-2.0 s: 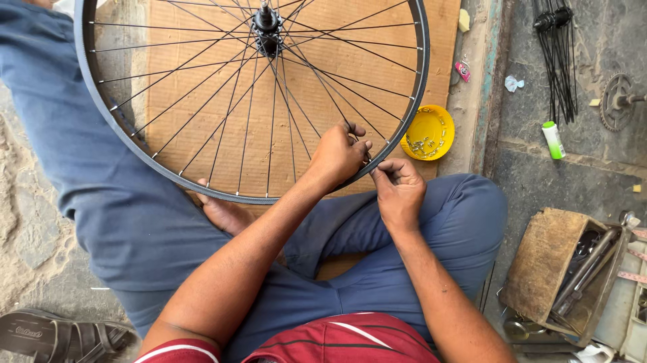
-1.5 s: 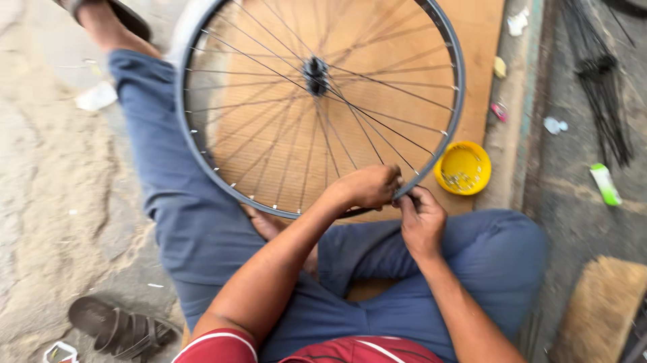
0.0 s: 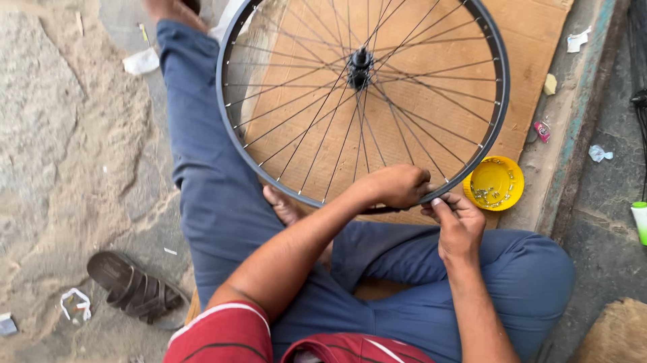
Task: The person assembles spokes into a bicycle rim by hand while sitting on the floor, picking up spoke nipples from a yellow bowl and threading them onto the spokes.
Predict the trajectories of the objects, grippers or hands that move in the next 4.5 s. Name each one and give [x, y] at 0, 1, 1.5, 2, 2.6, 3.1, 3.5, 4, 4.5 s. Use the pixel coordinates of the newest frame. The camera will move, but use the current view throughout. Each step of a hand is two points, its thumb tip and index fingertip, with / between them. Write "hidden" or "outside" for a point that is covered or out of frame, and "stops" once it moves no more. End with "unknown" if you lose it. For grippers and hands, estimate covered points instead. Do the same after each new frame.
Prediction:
spoked bicycle wheel: [361, 73] [403, 70] outside outside hidden hidden outside stops
left hand: [437, 189]/[420, 192] [438, 186]/[419, 190] outside outside [482, 125]/[490, 113] [451, 138]/[452, 132] [448, 120]/[448, 114] outside outside
right hand: [437, 199]/[436, 195] [449, 191]/[450, 183] [463, 189]/[454, 190] [448, 231]/[452, 222] outside unknown

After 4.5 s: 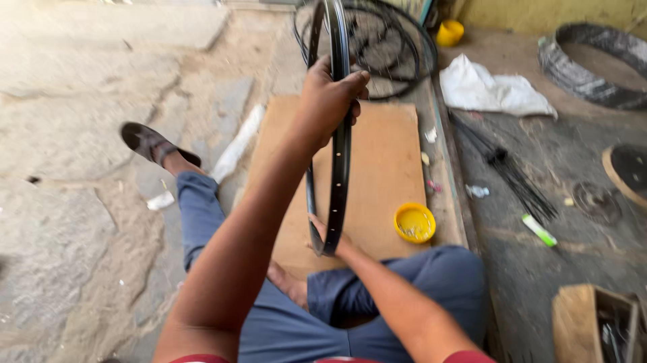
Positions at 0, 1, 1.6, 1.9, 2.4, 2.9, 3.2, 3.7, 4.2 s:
bare black bicycle rim: [330, 126] [295, 120] [311, 138] [311, 171] [295, 188] [297, 184] [298, 186] [311, 182] [318, 185]
yellow bowl of spoke nipples: [414, 223] [414, 223] [414, 223] [414, 223] [414, 223] [405, 233] [424, 233] [439, 246] [436, 246]
left hand: [366, 74]/[356, 71] [334, 113]/[334, 110] [296, 153]/[296, 147] [283, 216]/[288, 222] [242, 256]/[278, 250] [283, 256]/[283, 265] [284, 257]/[285, 266] [301, 255]/[296, 268] [318, 258]/[311, 252]
right hand: [364, 152]/[349, 160] [365, 210]/[354, 194] [376, 188]/[379, 181] [378, 198]/[379, 181] [401, 212]/[412, 199] [424, 236]/[427, 237] [449, 244]/[447, 249] [459, 263]/[460, 268] [462, 250]/[467, 258]

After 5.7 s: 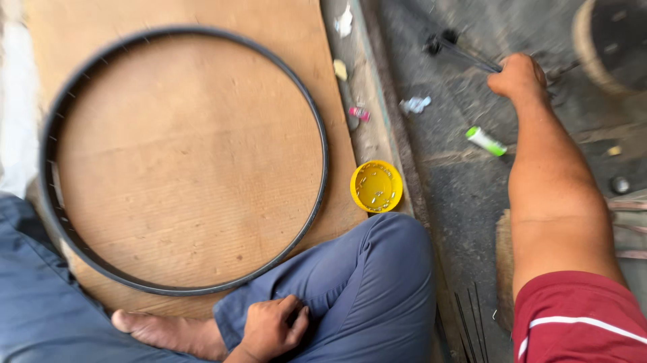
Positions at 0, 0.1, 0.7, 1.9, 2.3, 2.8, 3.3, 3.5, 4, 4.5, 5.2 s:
black hub with loose spokes: [441, 41] [449, 44] hidden hidden outside hidden hidden hidden hidden hidden hidden
left hand: [306, 313]/[297, 312] [308, 310]/[298, 311] [302, 302]/[298, 304] outside/[253, 355] [219, 353]/[211, 339] [199, 278]/[195, 266] [203, 218]/[223, 230] [184, 197]/[204, 201] [158, 198]/[179, 207] [161, 331]/[253, 275] [28, 300]/[32, 303]
right hand: [497, 75]/[503, 67] [511, 71]/[511, 61] outside unknown

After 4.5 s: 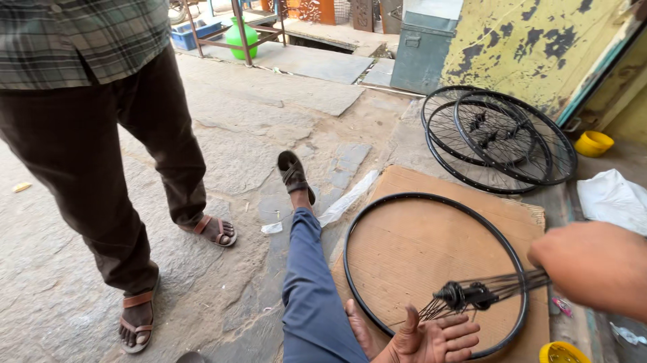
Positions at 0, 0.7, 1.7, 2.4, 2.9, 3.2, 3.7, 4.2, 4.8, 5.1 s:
black hub with loose spokes: [465, 296] [418, 302] [399, 349] [400, 328] [400, 325] [404, 318] [402, 314] [413, 315] [416, 311] [408, 319]
left hand: [409, 302]/[466, 318] [353, 253]/[357, 254] [348, 263]/[357, 275] [384, 285]/[381, 288] [380, 288]/[367, 288] [376, 282]/[387, 290] [376, 284]/[378, 283] [388, 291]/[394, 291] [393, 291]/[406, 294] [386, 280]/[401, 285]
right hand: [553, 260]/[547, 257] [549, 327]/[516, 294] outside outside outside [412, 361]/outside [411, 357]/[414, 359] [421, 359]/[423, 362] [423, 355]/[425, 359] outside

